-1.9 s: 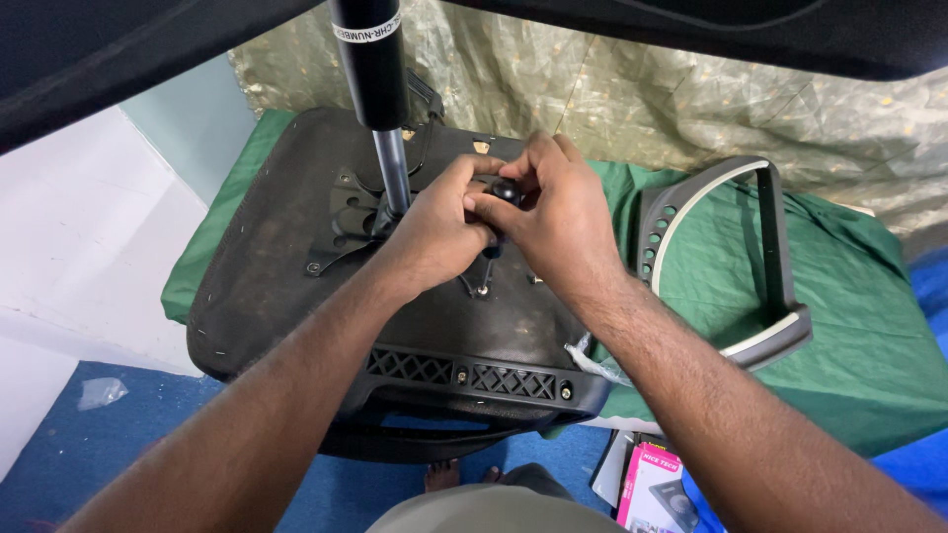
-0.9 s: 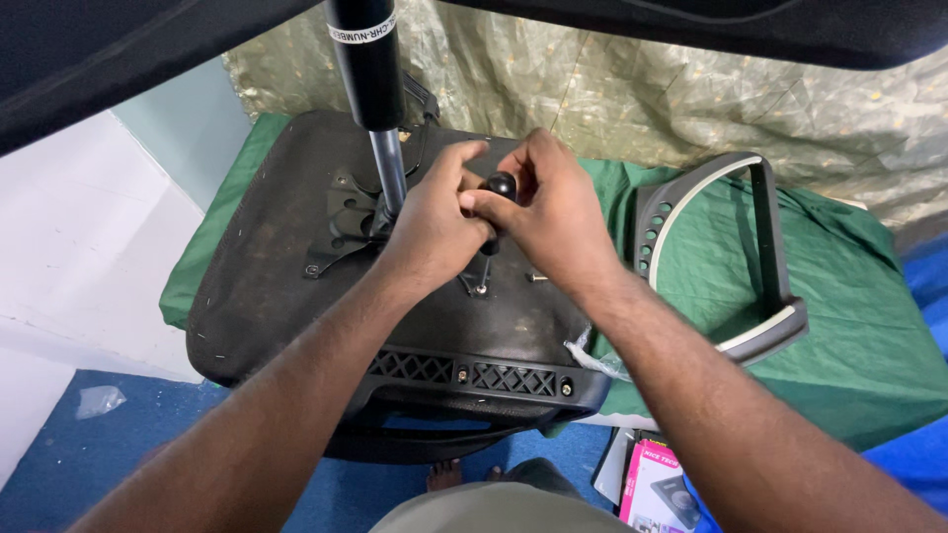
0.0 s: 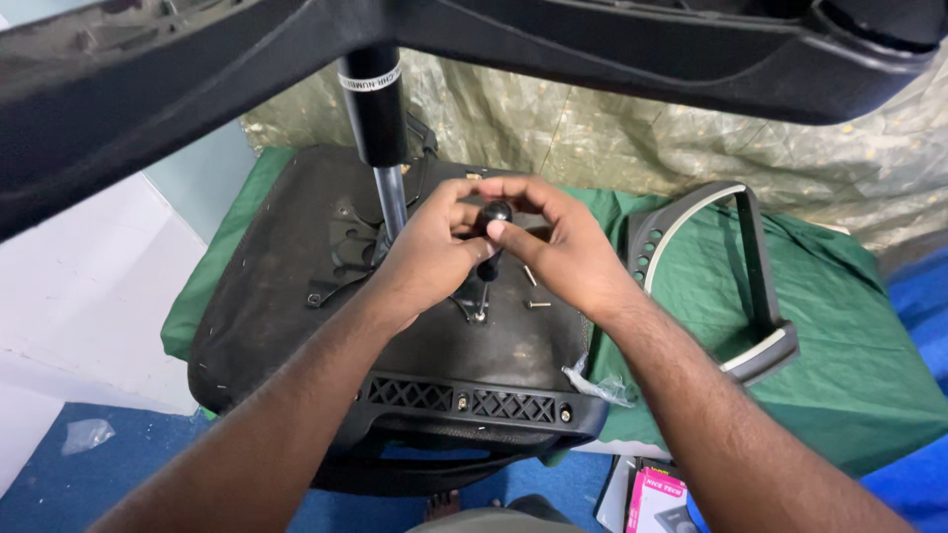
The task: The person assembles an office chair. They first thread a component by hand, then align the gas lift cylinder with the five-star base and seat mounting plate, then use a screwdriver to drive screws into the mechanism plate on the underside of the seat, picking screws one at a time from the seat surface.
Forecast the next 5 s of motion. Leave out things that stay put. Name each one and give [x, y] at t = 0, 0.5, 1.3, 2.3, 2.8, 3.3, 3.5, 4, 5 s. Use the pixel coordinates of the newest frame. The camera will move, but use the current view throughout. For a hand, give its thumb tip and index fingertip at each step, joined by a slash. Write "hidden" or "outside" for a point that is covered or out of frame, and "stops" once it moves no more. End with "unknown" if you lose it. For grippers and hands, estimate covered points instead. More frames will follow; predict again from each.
left hand: [493, 243]/[488, 192] [500, 251]/[483, 209] [506, 260]/[484, 225] [496, 252]/[487, 228] [505, 266]/[480, 235] [505, 262]/[498, 236] [508, 267]/[483, 227] [497, 253]/[501, 232] [511, 254]/[486, 219]
right hand: [494, 232]/[485, 194] [480, 232]/[498, 205] [482, 239]/[505, 211] [492, 235]/[497, 193] [487, 245]/[488, 215] [499, 239]/[485, 211] [489, 243]/[504, 221] [505, 239]/[487, 203] [494, 226]/[500, 204]

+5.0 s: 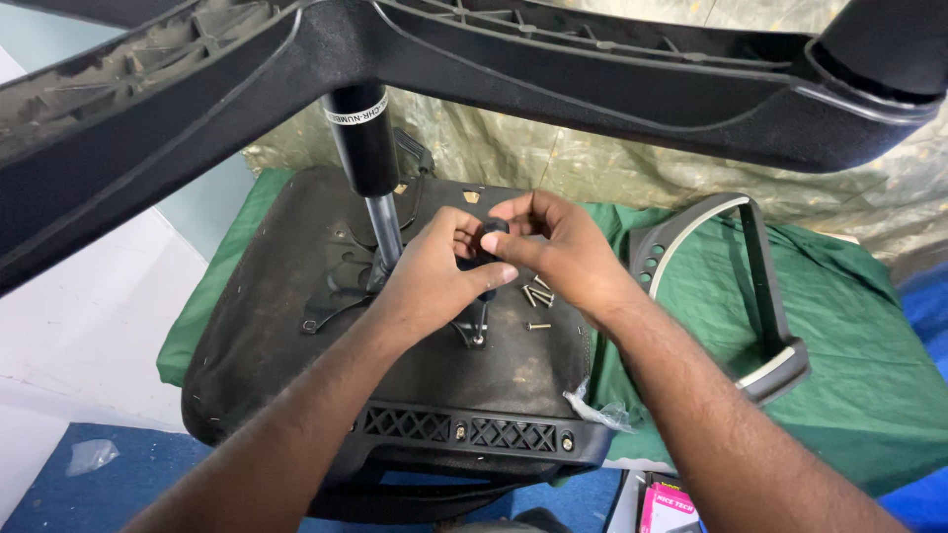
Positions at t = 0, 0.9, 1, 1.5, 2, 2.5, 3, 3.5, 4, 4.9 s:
left hand: [509, 272]/[484, 236] [510, 278]/[482, 240] [505, 274]/[481, 240] [500, 271]/[487, 230] [506, 277]/[487, 224] [513, 275]/[487, 220] [498, 268]/[472, 205] [500, 275]/[477, 213] [506, 276]/[480, 214] [501, 273]/[485, 223]

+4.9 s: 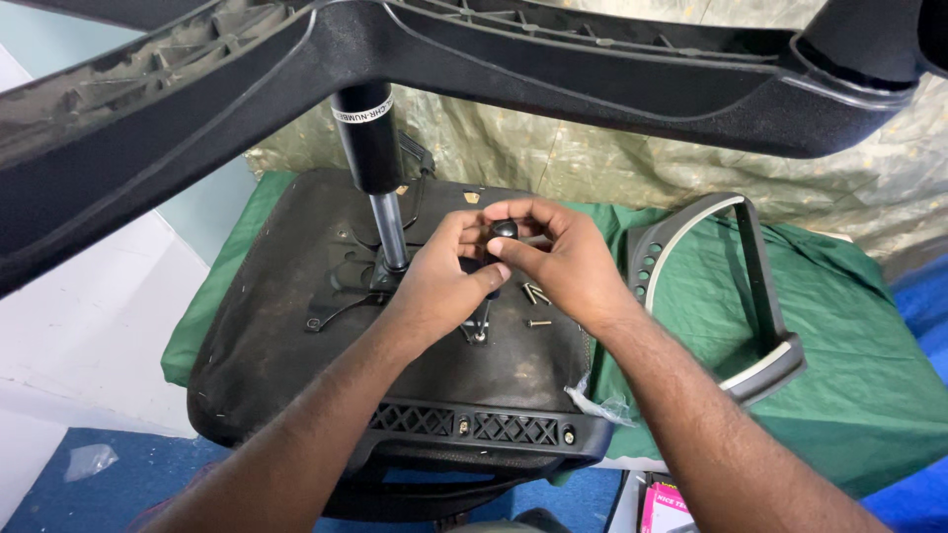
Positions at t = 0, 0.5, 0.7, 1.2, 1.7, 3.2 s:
left hand: [505, 271]/[489, 222] [505, 265]/[488, 216] [505, 266]/[490, 216] [513, 274]/[477, 205] [497, 266]/[476, 207] [510, 263]/[480, 200]

